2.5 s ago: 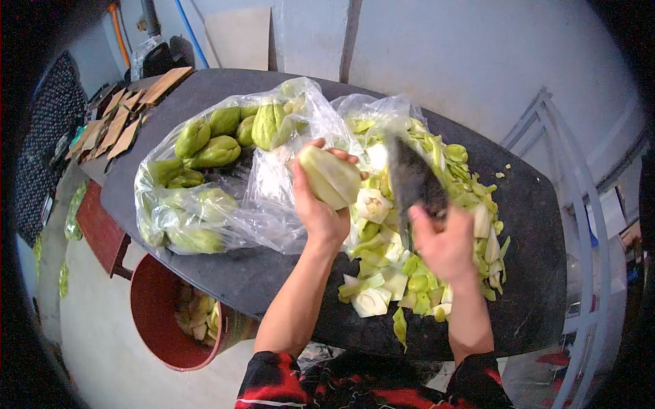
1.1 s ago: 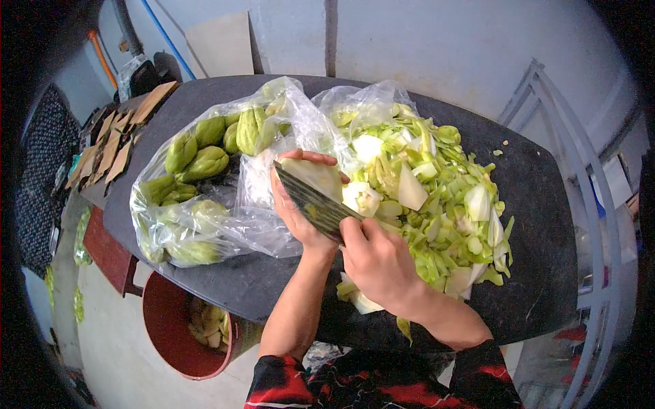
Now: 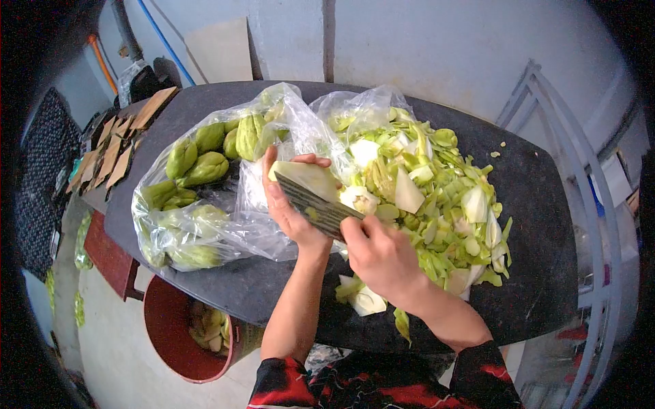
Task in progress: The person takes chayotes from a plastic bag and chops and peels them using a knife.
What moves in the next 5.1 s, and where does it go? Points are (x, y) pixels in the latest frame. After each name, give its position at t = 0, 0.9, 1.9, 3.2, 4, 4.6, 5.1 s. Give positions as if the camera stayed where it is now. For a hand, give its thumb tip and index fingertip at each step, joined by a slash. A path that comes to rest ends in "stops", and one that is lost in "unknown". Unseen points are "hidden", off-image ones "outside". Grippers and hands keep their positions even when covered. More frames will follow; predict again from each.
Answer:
cleaver with wooden handle: (319, 210) (381, 168) (516, 251) (430, 204) (429, 211) (433, 213) (438, 216)
clear plastic bag of chayotes: (233, 182) (233, 182) (233, 182) (225, 200) (225, 193) stops
left hand: (268, 183)/(273, 147) (279, 164)/(310, 147) (203, 320)/(208, 330) (205, 281)/(200, 284) (174, 210)/(180, 193) (171, 227)/(185, 207) (167, 208)/(172, 182)
right hand: (353, 238)/(354, 229) (390, 190)/(395, 182) (515, 268)/(522, 256) (435, 233)/(440, 211) (436, 242)/(443, 216) (444, 249)/(452, 222) unknown

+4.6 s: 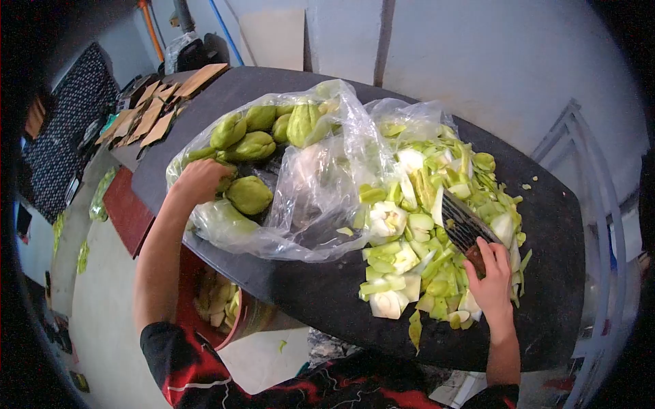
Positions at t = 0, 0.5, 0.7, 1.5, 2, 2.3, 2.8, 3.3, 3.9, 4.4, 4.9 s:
cleaver with wooden handle: (466, 229) (470, 232) (471, 234) (475, 236) (475, 236) (471, 230) (469, 228) (466, 227) (467, 226) (410, 246) (400, 235)
green chayote: (222, 176) (216, 172) (233, 132) (392, 192) (392, 179) (373, 181) (382, 180) (384, 177) (381, 184) (408, 203) (405, 194)
left hand: (207, 194)/(225, 178) (208, 176)/(219, 151) (218, 137)/(222, 107) (373, 167)/(416, 180) (361, 167)/(402, 168) (351, 167)/(389, 173) (374, 173)/(386, 164) (395, 197)/(376, 159) (393, 196)/(380, 164) (413, 222)/(408, 187) (410, 214)/(404, 184)

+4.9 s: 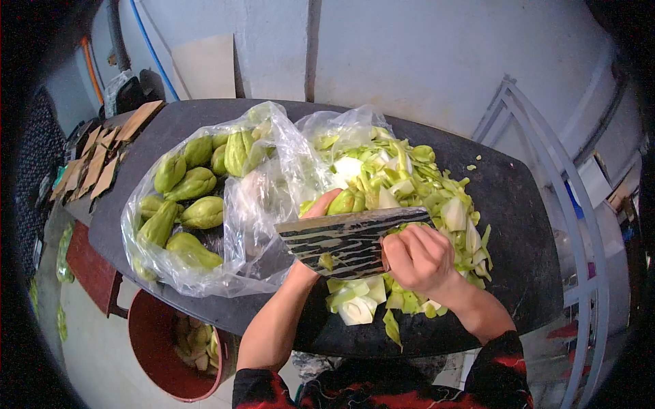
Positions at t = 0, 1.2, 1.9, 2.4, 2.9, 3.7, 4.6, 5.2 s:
cleaver with wooden handle: (348, 243) (424, 206) (335, 241) (369, 218) (345, 245) (391, 196) (360, 234) (350, 227)
green chayote: (346, 203) (329, 192) (334, 195) (342, 193) (339, 200) (333, 198) stops
left hand: (355, 221)/(343, 193) (355, 213)/(339, 177) (344, 207)/(321, 176) (365, 236)/(338, 187) (349, 218)/(326, 183) (354, 225)/(323, 179) (352, 221)/(325, 185) (347, 223)/(325, 196)
right hand: (390, 245)/(397, 244) (440, 232)/(448, 230) (369, 247)/(379, 252) (399, 232)/(406, 231) (382, 249)/(390, 254) (407, 221)/(416, 217) (389, 243)/(398, 242) (379, 234)/(387, 237)

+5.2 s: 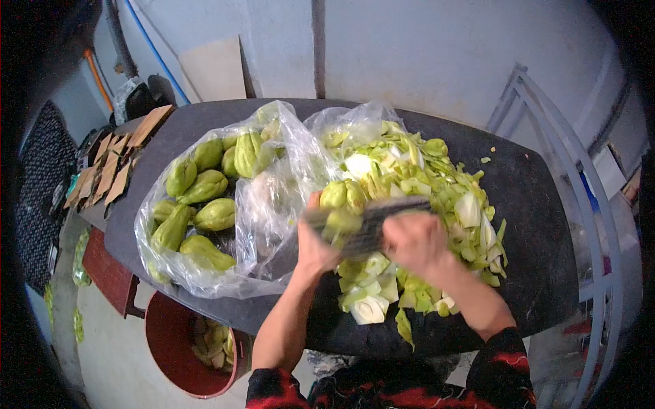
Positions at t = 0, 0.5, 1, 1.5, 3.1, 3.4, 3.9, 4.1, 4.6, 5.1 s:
cleaver with wooden handle: (360, 227) (403, 186) (393, 198) (409, 198) (412, 212) (412, 212) (412, 212) (412, 212) (409, 211) (383, 232)
green chayote: (342, 199) (349, 211) (319, 195) (328, 213) hidden (334, 217) (322, 195) (324, 183) (312, 180) (332, 196)
left hand: (357, 223)/(334, 196) (371, 236)/(348, 197) (346, 214)/(315, 184) (286, 185)/(329, 185) unknown
right hand: (389, 234)/(398, 237) (428, 208)/(435, 204) (411, 226)/(421, 220) (428, 228)/(439, 223) unknown

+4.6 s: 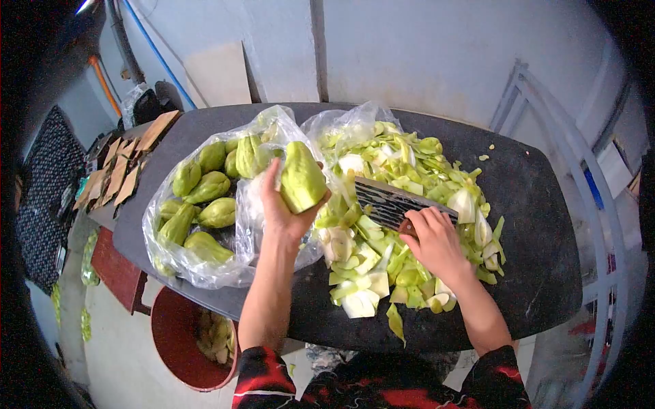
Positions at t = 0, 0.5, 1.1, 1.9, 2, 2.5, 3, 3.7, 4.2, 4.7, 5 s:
cleaver with wooden handle: (397, 207) (366, 225) (346, 241) (354, 242) (375, 217) (380, 216) (399, 192) (415, 180) (389, 213) (352, 246) (353, 246)
green chayote: (302, 178) (321, 192) (332, 198) (341, 196) (334, 204) (342, 205) (348, 208) (334, 204) (332, 204) (342, 201) (343, 201)
left hand: (275, 163)/(304, 154) (297, 179)/(328, 180) (307, 189)/(343, 188) (316, 191)/(352, 187) (311, 191)/(341, 183) (318, 193)/(347, 187) (320, 197)/(349, 186) (313, 189)/(337, 179) (309, 190)/(339, 183) (318, 195)/(355, 192) (317, 194)/(355, 194)
right hand: (407, 236)/(411, 218) (398, 233)/(379, 212) (376, 249)/(353, 233) (392, 247)/(368, 228) (402, 231)/(384, 205) (409, 233)/(393, 206) (420, 216)/(411, 187) (438, 205)/(428, 177) (419, 230)/(400, 206) (389, 251)/(363, 236) (385, 253)/(363, 237)

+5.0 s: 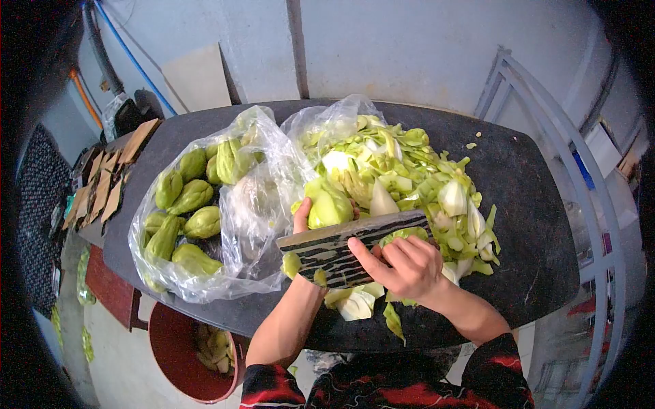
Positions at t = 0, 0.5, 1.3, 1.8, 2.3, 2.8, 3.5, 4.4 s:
cleaver with wooden handle: (343, 252) (352, 247) (384, 205) (384, 196) (394, 186) (388, 179) (398, 183) (332, 233)
green chayote: (329, 203) (328, 199) (340, 218) (341, 214) (325, 215) (326, 196) (336, 197) (314, 192)
left hand: (301, 198)/(341, 195) (306, 201)/(339, 191) (319, 206)/(344, 194) (327, 209)/(337, 188) (335, 243)/(315, 167) (358, 260)/(372, 186) (340, 231)/(344, 158) (289, 188)/(326, 180)
right hand: (377, 256)/(352, 242) (389, 252)/(364, 233) (413, 218)/(396, 194) (414, 215)/(397, 188) (422, 207)/(406, 179) (410, 199)/(392, 171) (422, 202)/(407, 177) (369, 238)/(349, 213)

